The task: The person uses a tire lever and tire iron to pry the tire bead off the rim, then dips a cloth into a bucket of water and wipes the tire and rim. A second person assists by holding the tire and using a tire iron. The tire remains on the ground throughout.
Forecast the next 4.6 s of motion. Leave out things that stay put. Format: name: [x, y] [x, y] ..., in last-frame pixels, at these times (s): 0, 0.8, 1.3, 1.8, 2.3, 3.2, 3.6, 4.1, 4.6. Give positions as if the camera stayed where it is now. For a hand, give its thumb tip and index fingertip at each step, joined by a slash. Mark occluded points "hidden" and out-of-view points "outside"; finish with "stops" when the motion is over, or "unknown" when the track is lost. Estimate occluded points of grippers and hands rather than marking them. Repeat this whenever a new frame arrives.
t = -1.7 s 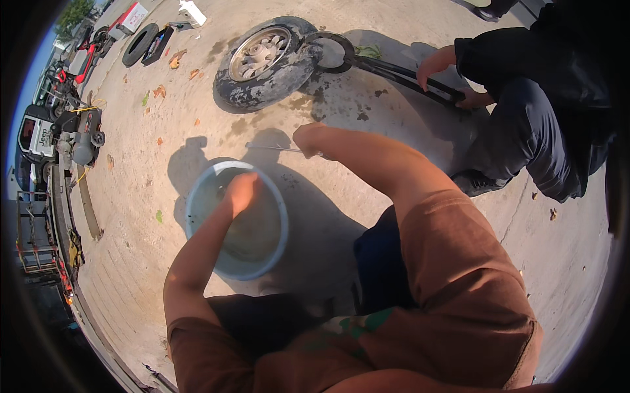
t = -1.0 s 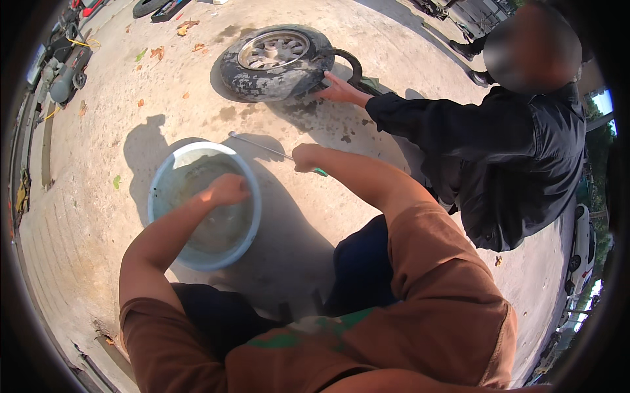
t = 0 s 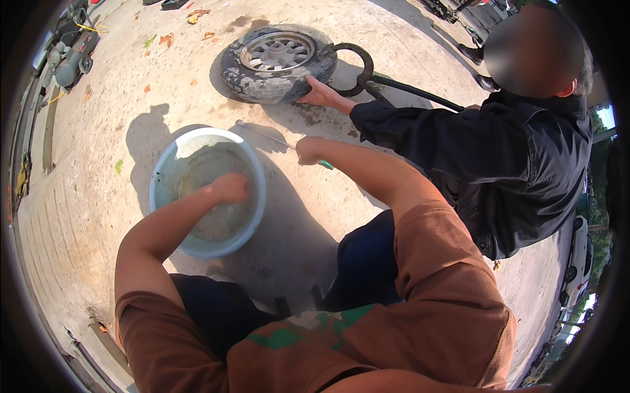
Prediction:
right hand: [303, 163]/[308, 161] [301, 159]/[307, 158] [301, 163]/[307, 160] [301, 162]/[307, 160] [300, 163]/[306, 160] [301, 164]/[306, 162] [302, 162]/[307, 161] [297, 145]/[307, 151] [320, 82]/[318, 100]

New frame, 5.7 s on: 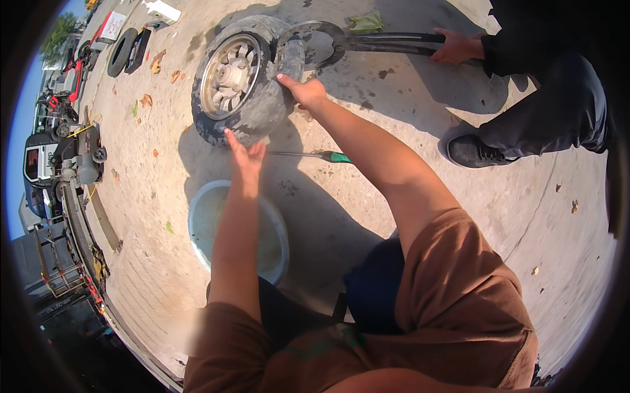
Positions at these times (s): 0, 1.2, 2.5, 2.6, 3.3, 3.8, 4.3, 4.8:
left hand: [226, 130]/[239, 137] [229, 122]/[243, 122] [232, 123]/[249, 125] [232, 124]/[249, 127] [232, 118]/[246, 124] [230, 115]/[245, 124] [233, 125]/[251, 130] [230, 125]/[246, 128]

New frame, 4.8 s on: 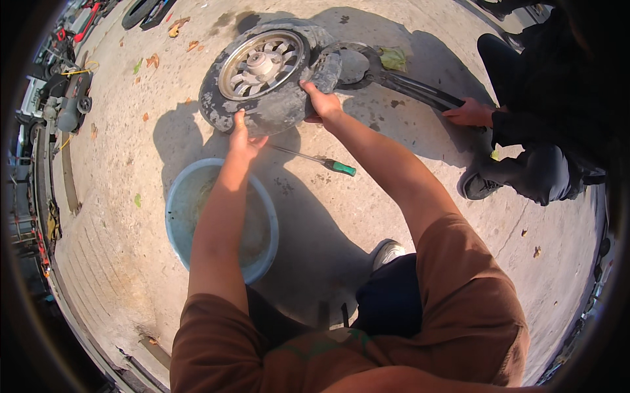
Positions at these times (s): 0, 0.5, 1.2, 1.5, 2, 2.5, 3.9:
long black bead breaker tongs: [386, 79] [386, 79] [386, 79] [386, 79] [386, 79] [386, 79] [388, 44]
left hand: [242, 108]/[253, 117] [242, 110]/[252, 118] [241, 107]/[252, 116] [242, 107]/[253, 115] [243, 107]/[254, 115] [248, 102]/[257, 113] [264, 105]/[272, 116]
right hand: [302, 83]/[310, 97] [302, 84]/[310, 99] [303, 82]/[310, 98] [303, 82]/[310, 99] [304, 79]/[312, 97] [311, 79]/[316, 99] [385, 44]/[396, 38]

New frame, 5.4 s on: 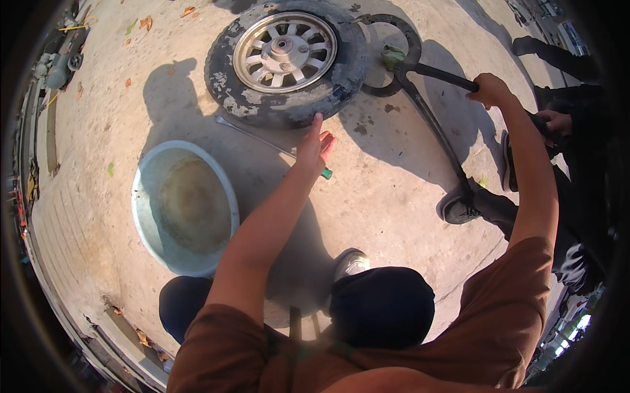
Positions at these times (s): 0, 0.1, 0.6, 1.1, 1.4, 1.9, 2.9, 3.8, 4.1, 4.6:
small wheel with worn tire: [285, 61] [285, 61] [283, 70] [279, 83] [283, 81] [284, 82] [278, 77] [273, 83] stops
long black bead breaker tongs: [408, 72] [407, 76] [392, 116] [370, 164] [402, 162] [416, 159] [387, 177] [356, 146] stops
left hand: [318, 116]/[320, 128] [316, 112]/[319, 123] [298, 105]/[300, 116] [280, 112]/[283, 116] [281, 107]/[283, 112] [284, 106]/[283, 109] [270, 100]/[267, 112] [276, 110]/[280, 116] stops
right hand: [472, 97]/[479, 98] [471, 104]/[479, 106] [438, 165]/[445, 162] [435, 204]/[443, 195] [460, 225]/[473, 221] [468, 238]/[480, 239] [434, 228]/[443, 227] [395, 195]/[402, 196] [392, 196]/[397, 196] [391, 197]/[396, 195]

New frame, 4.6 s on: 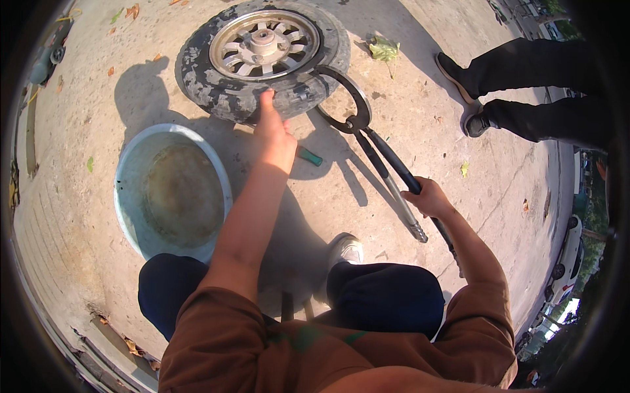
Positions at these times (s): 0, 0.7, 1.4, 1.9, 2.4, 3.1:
long black bead breaker tongs: [362, 134] [363, 134] [365, 140] [360, 146] [349, 148] [335, 141]
left hand: [269, 90]/[273, 98] [275, 91]/[281, 98] [271, 98]/[279, 106] [394, 195]/[399, 189] [394, 198]/[389, 200] [379, 203]/[371, 199]
right hand: [403, 194]/[408, 191] [401, 194]/[404, 191] [399, 197]/[406, 199] [412, 224]/[424, 225] [424, 248]/[426, 248] [411, 246]/[409, 252]

